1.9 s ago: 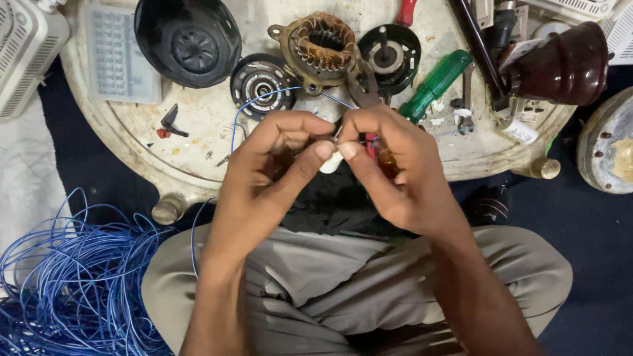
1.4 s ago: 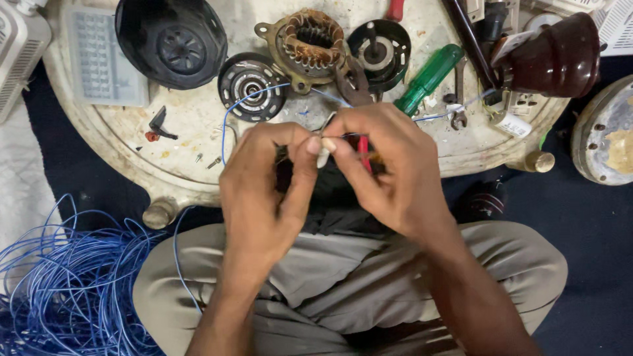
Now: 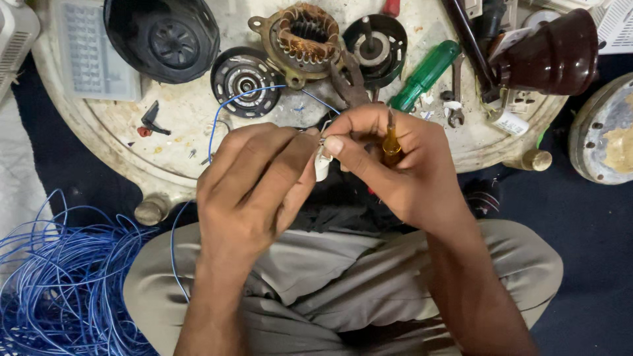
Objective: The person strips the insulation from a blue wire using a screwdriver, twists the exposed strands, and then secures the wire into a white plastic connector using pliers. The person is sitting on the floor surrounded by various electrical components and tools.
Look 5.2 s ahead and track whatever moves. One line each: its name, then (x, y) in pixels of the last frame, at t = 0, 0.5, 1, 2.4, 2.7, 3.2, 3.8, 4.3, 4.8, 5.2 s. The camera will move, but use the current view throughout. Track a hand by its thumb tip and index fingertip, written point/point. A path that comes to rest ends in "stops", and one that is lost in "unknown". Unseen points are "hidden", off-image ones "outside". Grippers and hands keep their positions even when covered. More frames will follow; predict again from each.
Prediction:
white cylindrical capacitor with leads: (321, 166) (306, 143) (308, 127) (303, 141) (303, 136) (304, 139) (317, 146) (289, 179) (288, 191) (289, 187)
short blue wire: hidden (430, 131) (429, 130) (416, 112) (416, 111) (413, 113) (367, 165) (409, 139) (374, 128) (357, 116)
yellow tester screwdriver: (391, 144) (362, 166) (375, 176) (378, 178) (377, 177) (376, 175) (420, 142) (430, 158) (420, 145) (420, 134)
left hand: (314, 153)/(311, 137) (304, 144)/(290, 135) (311, 144)/(299, 130) (312, 156)/(289, 124) (310, 155)/(275, 116) (306, 155)/(267, 112) (343, 163)/(327, 118) (319, 149)/(319, 142) (311, 145)/(313, 137) (313, 144)/(312, 135)
right hand: (336, 145)/(332, 142) (320, 139)/(320, 125) (330, 141)/(338, 131) (327, 144)/(338, 133) (325, 147)/(339, 136) (328, 147)/(339, 134) (368, 122)/(365, 107) (363, 138)/(367, 115) (360, 137)/(360, 121) (360, 122)/(358, 99)

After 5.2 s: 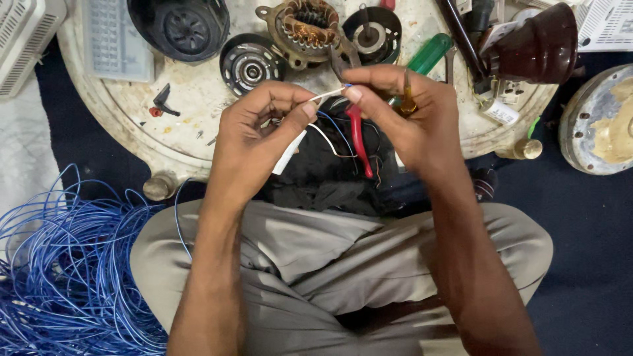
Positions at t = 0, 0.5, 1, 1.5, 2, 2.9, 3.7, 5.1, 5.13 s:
white cylindrical capacitor with leads: (288, 152) (247, 129) (238, 125) (242, 137) (249, 130) (247, 114) (248, 121) (258, 118) (258, 118)
short blue wire: (350, 87) (310, 86) (293, 82) (295, 72) (295, 71) (325, 46) (334, 70) (338, 59) (336, 57)
yellow tester screwdriver: (407, 100) (347, 114) (334, 129) (345, 134) stops
red-handled pliers: (354, 115) (354, 115) (354, 115) (368, 94) (348, 112) (326, 124) (323, 129) (330, 131) (330, 130)
left hand: (310, 112)/(310, 105) (245, 83)/(249, 81) (219, 80)/(218, 72) (233, 80)/(237, 69) (250, 66)/(244, 58) (276, 75)/(266, 65) (278, 81)/(268, 73) (294, 88)/(282, 87) (294, 88)/(282, 86)
right hand: (353, 93)/(351, 72) (338, 128)/(335, 102) (341, 124)/(345, 109) (368, 125)/(369, 123) (378, 147)/(348, 125) (348, 168)/(336, 169) (315, 177)/(319, 170) (325, 169)/(314, 155) (324, 168)/(314, 154)

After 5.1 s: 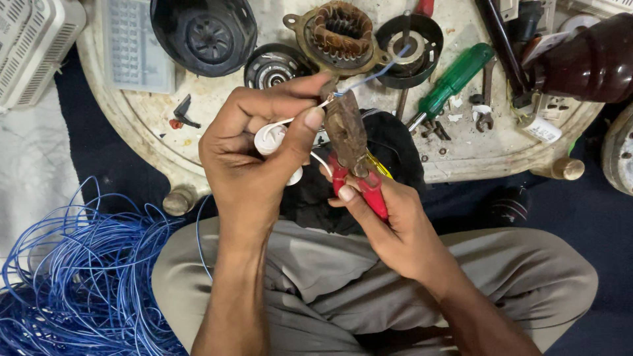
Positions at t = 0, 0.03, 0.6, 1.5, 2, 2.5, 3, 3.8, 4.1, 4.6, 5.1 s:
white cylindrical capacitor with leads: (276, 149) (276, 149) (261, 152) (262, 151) (267, 149) (271, 154) (273, 156) (283, 157) (280, 151) (272, 155) (255, 147)
short blue wire: (366, 79) (364, 77) (332, 65) (359, 100) (363, 89) (371, 117) (364, 109) (372, 106) (358, 110) (359, 87) (333, 79)
red-handled pliers: (354, 160) (354, 160) (352, 163) (347, 165) (345, 159) (349, 158) (349, 159) (353, 162) (340, 157) (349, 158) (352, 168)
left hand: (316, 116)/(303, 115) (316, 116)/(303, 115) (306, 119)/(291, 106) (306, 118)/(291, 102) (310, 118)/(296, 103) (313, 119)/(299, 116) (315, 124)/(301, 114) (341, 143)/(313, 98) (340, 133)/(314, 100) (309, 116)/(299, 92) (305, 110)/(296, 104)
right hand: (345, 193)/(333, 175) (345, 193)/(334, 175) (350, 198)/(330, 174) (337, 198)/(333, 199) (337, 192)/(330, 171) (334, 183)/(332, 152) (335, 176)/(335, 153) (335, 178)/(335, 171) (328, 171)/(333, 168) (341, 188)/(332, 166) (357, 206)/(333, 191)

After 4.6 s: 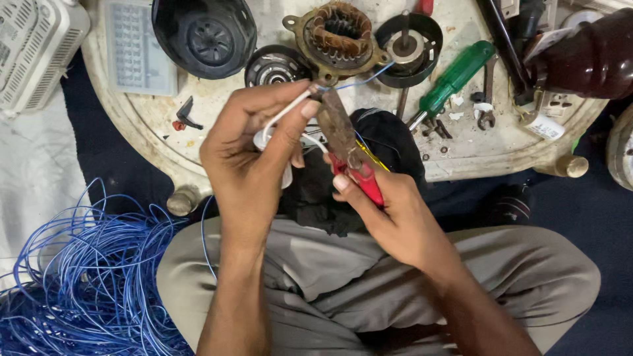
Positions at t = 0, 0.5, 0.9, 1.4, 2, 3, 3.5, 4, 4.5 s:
white cylindrical capacitor with leads: (271, 150) (254, 143) (256, 146) (256, 143) (258, 158) (255, 147) (253, 148) (250, 143) (260, 161)
short blue wire: (356, 83) (329, 74) (331, 88) (327, 88) (293, 78) (344, 89) (345, 98) (340, 93) (327, 107)
red-handled pliers: (348, 153) (351, 163) (348, 169) (345, 167) (346, 167) (346, 165) (343, 165) (334, 156) (425, 146)
left hand: (306, 112)/(296, 89) (302, 106)/(293, 100) (307, 108)/(292, 100) (301, 115)/(289, 108) (302, 114)/(268, 118) (301, 108)/(259, 111) (300, 110)/(259, 113) (291, 110)/(258, 109) (266, 90)/(247, 79)
right hand: (340, 184)/(331, 162) (356, 201)/(332, 187) (350, 202)/(325, 190) (348, 201)/(322, 187) (352, 205)/(329, 206) (345, 200)/(329, 181) (340, 196)/(331, 188) (330, 191)/(326, 165) (424, 189)/(411, 166)

